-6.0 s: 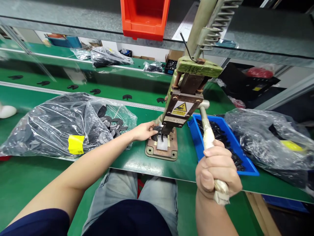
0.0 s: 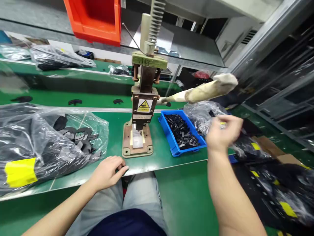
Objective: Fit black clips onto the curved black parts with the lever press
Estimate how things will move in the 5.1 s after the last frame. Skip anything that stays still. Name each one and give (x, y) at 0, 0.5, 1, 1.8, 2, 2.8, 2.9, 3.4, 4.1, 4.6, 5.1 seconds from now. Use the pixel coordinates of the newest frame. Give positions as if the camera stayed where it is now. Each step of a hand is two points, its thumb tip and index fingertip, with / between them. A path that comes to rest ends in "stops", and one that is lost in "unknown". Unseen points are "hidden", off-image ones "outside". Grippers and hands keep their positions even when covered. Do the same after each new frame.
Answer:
taped press lever: (200, 93) (200, 93) (200, 93) (200, 93) (200, 93) (200, 93) (202, 91) (170, 125) stops
small black clip: hidden hidden (178, 126) (134, 164) (135, 166) (131, 134) (134, 132) (136, 133) hidden hidden hidden
curved black part: hidden hidden hidden hidden hidden hidden hidden hidden hidden (89, 127) (106, 126)
left hand: (127, 168)/(123, 169) (127, 166)/(123, 169) (126, 167)/(123, 169) (132, 166)/(135, 164) (130, 169)/(133, 165) (127, 137)/(129, 136) (129, 134)/(132, 133) (132, 134)/(136, 134) (80, 132)/(88, 126) (88, 129)/(89, 126) (105, 128)/(109, 123)
right hand: (200, 119)/(201, 116) (171, 123)/(174, 121) (176, 125)/(179, 123) (140, 167)/(136, 160) (139, 168)/(136, 162) (183, 128)/(185, 114) (215, 109)/(203, 87) (169, 145)/(174, 151) (167, 148)/(170, 154) stops

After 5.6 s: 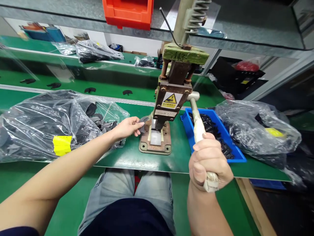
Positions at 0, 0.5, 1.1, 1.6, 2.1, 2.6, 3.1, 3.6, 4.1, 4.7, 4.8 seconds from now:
curved black part: (144, 123) (152, 129) (156, 129) stops
curved black part: hidden hidden hidden (117, 125) (131, 122) (149, 127) (149, 127) (150, 128) stops
left hand: (146, 125)/(140, 127) (156, 128)/(150, 129) (155, 131)/(155, 129) (113, 128)/(119, 124) (134, 124)/(127, 124) (153, 126)/(147, 125) (154, 127)/(149, 127) (155, 128)/(147, 126) (154, 128)/(147, 127) (150, 126)/(143, 127) (152, 127)/(146, 128)

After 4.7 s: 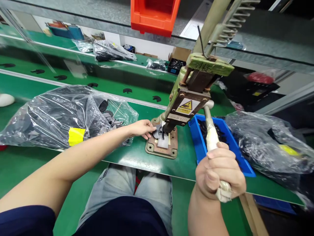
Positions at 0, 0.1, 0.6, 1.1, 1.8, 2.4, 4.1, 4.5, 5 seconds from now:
taped press lever: (212, 139) (212, 139) (286, 107) (293, 109) stops
curved black part: (163, 133) (163, 133) (157, 136) (155, 154) (152, 156) (150, 152) hidden hidden hidden
curved black part: (158, 132) (157, 132) (150, 135) (146, 152) (146, 154) (146, 160) hidden hidden hidden
left hand: (159, 128)/(152, 129) (161, 130)/(154, 130) (154, 132)/(147, 134) (152, 152)/(143, 152) (151, 149)/(145, 147) (150, 153)/(141, 156) (145, 159)/(142, 162) (145, 160)/(141, 162) (145, 158)/(143, 160)
right hand: (213, 169)/(211, 176) (210, 169)/(210, 177) (241, 125)/(282, 105) (150, 154)/(152, 152) (153, 160)/(152, 156) (152, 162)/(150, 158) unknown

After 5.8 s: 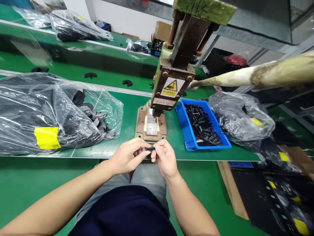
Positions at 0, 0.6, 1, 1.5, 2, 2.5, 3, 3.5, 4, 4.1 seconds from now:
taped press lever: (258, 75) (258, 75) (284, 87) (197, 113) (199, 115) (200, 115) (201, 118) stops
small black clip: (151, 149) (147, 122) (154, 120) hidden hidden hidden hidden hidden hidden hidden
curved black part: hidden hidden hidden hidden hidden (103, 103) (142, 113) (148, 117) stops
left hand: (146, 153)/(151, 148) (143, 124)/(145, 124) (146, 121)/(151, 121) (135, 112)/(138, 111) (94, 116)/(100, 111) (107, 108)/(101, 105) (144, 115)/(137, 113) (152, 117)/(146, 118) (154, 119)/(147, 118) (154, 120)/(150, 118)
right hand: (156, 145)/(156, 147) (195, 123)/(195, 119) (302, 76)/(270, 87) (189, 143)/(193, 148) (193, 146)/(191, 151) (194, 146)/(194, 152) (196, 148)/(194, 153) (199, 150)/(194, 153) (197, 148)/(195, 153) (198, 147)/(195, 152)

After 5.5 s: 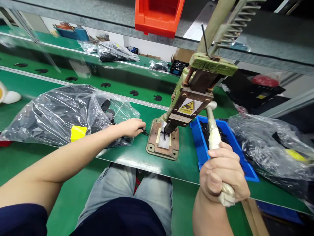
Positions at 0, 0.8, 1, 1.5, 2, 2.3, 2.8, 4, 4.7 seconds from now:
taped press lever: (215, 139) (214, 139) (215, 140) (214, 139) (225, 140) (289, 108) (300, 111) stops
curved black part: (164, 134) (164, 134) (164, 134) (164, 134) (164, 134) (161, 132) (161, 154) (161, 159) hidden
curved black part: (145, 132) (156, 126) (158, 129) (159, 131) (159, 132) (155, 131) (153, 149) (156, 159) hidden
left hand: (141, 131)/(143, 131) (162, 127)/(156, 128) (160, 129)/(155, 130) (161, 131)/(156, 131) (162, 132)/(158, 133) (161, 131)/(154, 132) (161, 150)/(150, 150) (163, 158)/(159, 158) (149, 163)/(144, 166)
right hand: (212, 170)/(210, 177) (213, 172)/(208, 175) (214, 173)/(210, 178) (217, 173)/(211, 177) (233, 169)/(232, 165) (275, 136)/(295, 113) (157, 152)/(156, 149) (168, 162)/(164, 160) unknown

